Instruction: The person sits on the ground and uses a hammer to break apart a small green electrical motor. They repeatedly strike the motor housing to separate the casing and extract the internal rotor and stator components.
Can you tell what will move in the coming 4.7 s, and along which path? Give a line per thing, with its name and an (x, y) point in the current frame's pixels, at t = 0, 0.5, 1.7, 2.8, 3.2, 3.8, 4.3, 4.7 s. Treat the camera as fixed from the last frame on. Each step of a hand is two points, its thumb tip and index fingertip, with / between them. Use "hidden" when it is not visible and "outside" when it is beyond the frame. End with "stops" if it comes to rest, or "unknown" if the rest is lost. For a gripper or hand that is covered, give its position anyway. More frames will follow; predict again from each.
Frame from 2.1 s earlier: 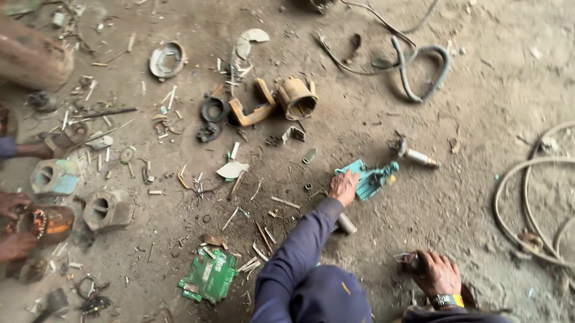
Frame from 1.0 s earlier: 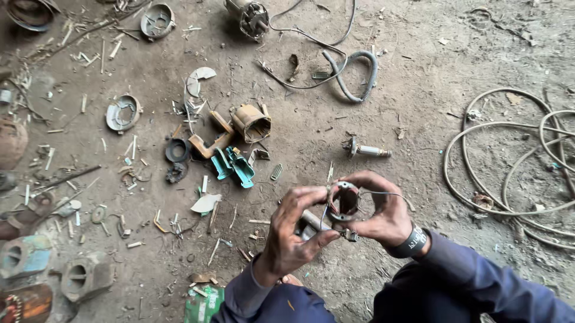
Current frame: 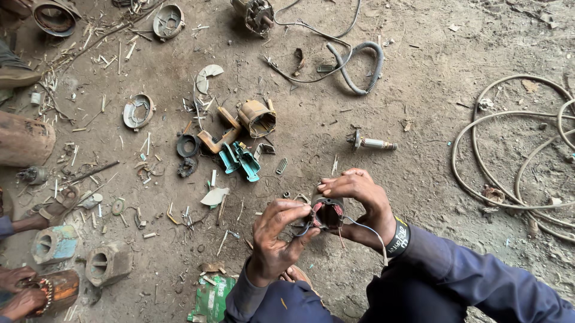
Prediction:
steel stator with copper windings: (328, 214) (330, 212) (331, 211) (336, 199) (336, 192) (336, 185) (335, 184) (344, 182)
left hand: (320, 232)/(308, 212) (323, 233)/(312, 213) (308, 234)/(244, 221) (335, 235)/(306, 191) (328, 222)/(287, 177) (335, 217)/(312, 184) (322, 207)/(315, 192) (333, 220)/(332, 202)
right hand: (326, 229)/(328, 196) (326, 227)/(329, 197) (330, 228)/(333, 194) (332, 208)/(340, 177) (337, 186)/(335, 177) (347, 172)/(330, 180) (346, 173)/(332, 185) (356, 171)/(339, 182)

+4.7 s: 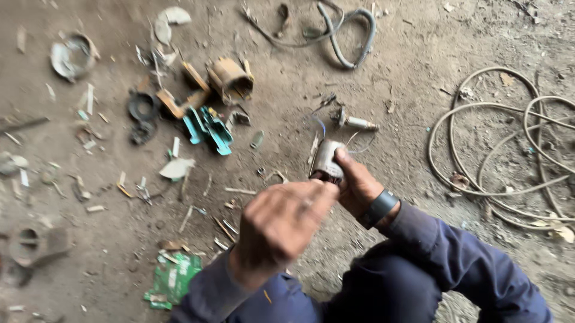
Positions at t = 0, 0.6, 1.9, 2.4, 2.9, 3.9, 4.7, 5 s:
steel stator with copper windings: (329, 162) (348, 159) (372, 152) (367, 150) (361, 151) (356, 154) (381, 177) (369, 179)
right hand: (343, 151)/(322, 162) (359, 153)/(346, 149) (403, 150)/(360, 138) (409, 141)/(354, 152) (401, 141)/(351, 154) (382, 161)/(342, 132) (420, 140)/(367, 147) (407, 143)/(360, 154)

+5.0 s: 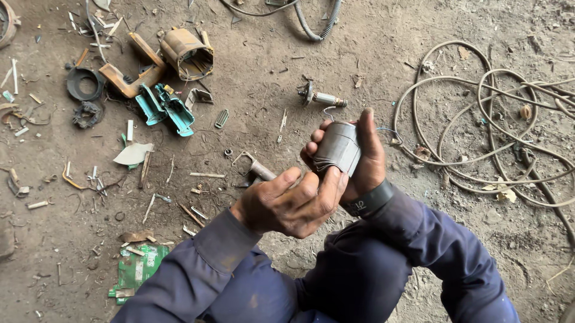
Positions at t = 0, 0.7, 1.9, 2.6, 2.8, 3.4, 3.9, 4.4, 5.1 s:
steel stator with copper windings: (338, 150) (329, 145) (304, 143) (300, 142) (300, 142) (296, 148) (246, 148) (257, 133) (237, 129)
left hand: (332, 191)/(343, 174) (334, 177)/(307, 118) (320, 173)/(296, 124) (320, 170)/(298, 134) (318, 167)/(298, 138) (298, 154)/(297, 141) (247, 153)/(243, 134) (254, 137)/(249, 115) (231, 129)/(227, 110)
right hand: (374, 112)/(328, 125) (361, 122)/(324, 102) (312, 178)/(314, 107) (315, 151)/(312, 100) (314, 150)/(310, 100) (315, 149)/(304, 107) (360, 170)/(332, 143) (402, 271)/(372, 230) (364, 240)/(361, 232)

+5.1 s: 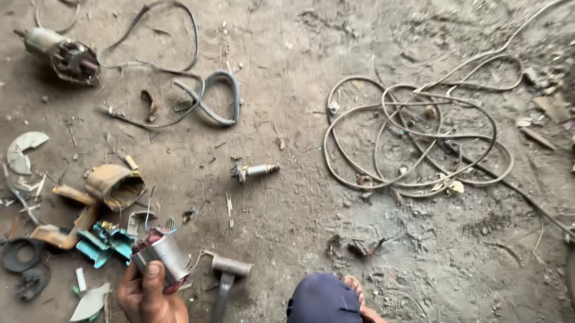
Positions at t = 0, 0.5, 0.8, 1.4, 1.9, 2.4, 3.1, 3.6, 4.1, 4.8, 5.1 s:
steel stator with copper windings: (164, 258) (179, 255) (193, 259) (237, 291) (249, 277) (259, 251) (252, 284) (266, 278) (253, 268) (265, 261) (272, 254)
left hand: (153, 266)/(150, 242) (175, 264)/(169, 242) (202, 272)/(186, 249) (249, 307)/(217, 265) (182, 309)/(127, 282) (196, 307)/(102, 292) (241, 322)/(224, 261) (250, 311)/(230, 259) (250, 304)/(221, 258) (242, 294)/(218, 258) (241, 297)/(222, 266)
right hand: (351, 289)/(349, 276) outside/(337, 276) (332, 301)/(334, 232) (252, 298)/(230, 267) (256, 295)/(236, 259) (259, 285)/(249, 244) (276, 308)/(242, 280) (290, 265)/(252, 275) (279, 278)/(252, 251) (276, 283)/(250, 257) (291, 254)/(257, 238)

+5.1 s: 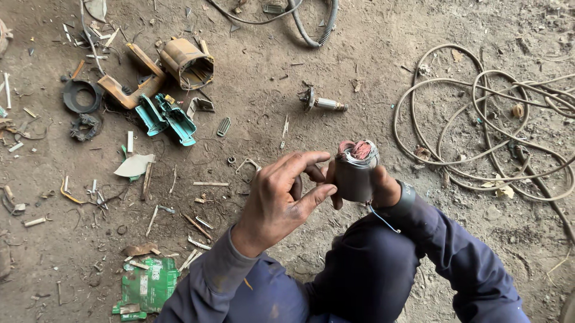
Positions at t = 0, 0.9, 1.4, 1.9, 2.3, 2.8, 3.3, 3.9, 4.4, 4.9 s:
steel stator with copper windings: (356, 170) (348, 197) (338, 188) (336, 187) (338, 183) (343, 178) (342, 171) (316, 162) (315, 163) (311, 168)
metal hammer: (255, 178) (255, 178) (255, 178) (255, 178) (255, 178) (255, 178) (255, 178) (255, 178) (264, 193) (272, 174)
left hand: (334, 189)/(326, 155) (339, 217)/(342, 176) (323, 202)/(330, 172) (319, 199)/(327, 174) (325, 200)/(331, 172) (337, 199)/(341, 179) (332, 190)/(346, 173) (325, 180)/(311, 149) (261, 216)/(252, 198) (272, 208)/(265, 195)
right hand: (385, 173)/(338, 154) (364, 223)/(331, 180) (338, 223)/(319, 177) (332, 222)/(321, 178) (335, 216)/(330, 167) (326, 187)/(334, 152) (327, 175)/(336, 145) (321, 178)/(326, 151) (313, 173)/(320, 158) (314, 181)/(318, 160)

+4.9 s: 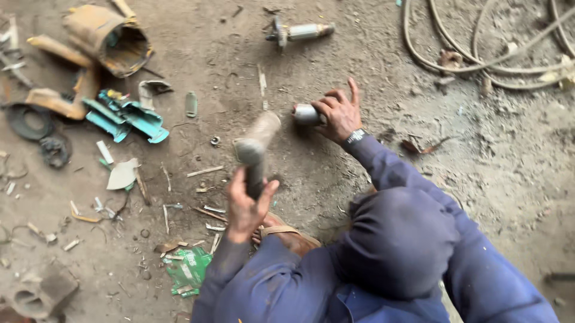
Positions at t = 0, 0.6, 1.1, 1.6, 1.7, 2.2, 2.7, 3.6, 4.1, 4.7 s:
steel stator with copper windings: (309, 114) (306, 114) (311, 116) (307, 116) (307, 116) (302, 114) (304, 114) (309, 100) (297, 107) (301, 108)
metal hammer: (255, 153) (268, 126) (291, 132) (196, 219) (224, 220) (241, 178) (246, 191) (168, 238) (252, 121) (276, 132)
left hand: (271, 185)/(260, 171) (276, 147)/(266, 144) (291, 153)/(277, 144) (247, 190)/(243, 181) (265, 176)/(259, 167) (266, 185)/(257, 187) (268, 195)/(270, 205) (226, 222)/(220, 210) (266, 147)/(254, 146) (286, 153)/(272, 150)
right hand: (317, 129)/(314, 103) (312, 130)/(310, 104) (314, 132)/(312, 106) (314, 132)/(313, 106) (314, 132)/(314, 106) (310, 127)/(307, 102) (307, 124)/(314, 108) (315, 115)/(312, 89) (306, 118)/(301, 96) (305, 125)/(301, 102)

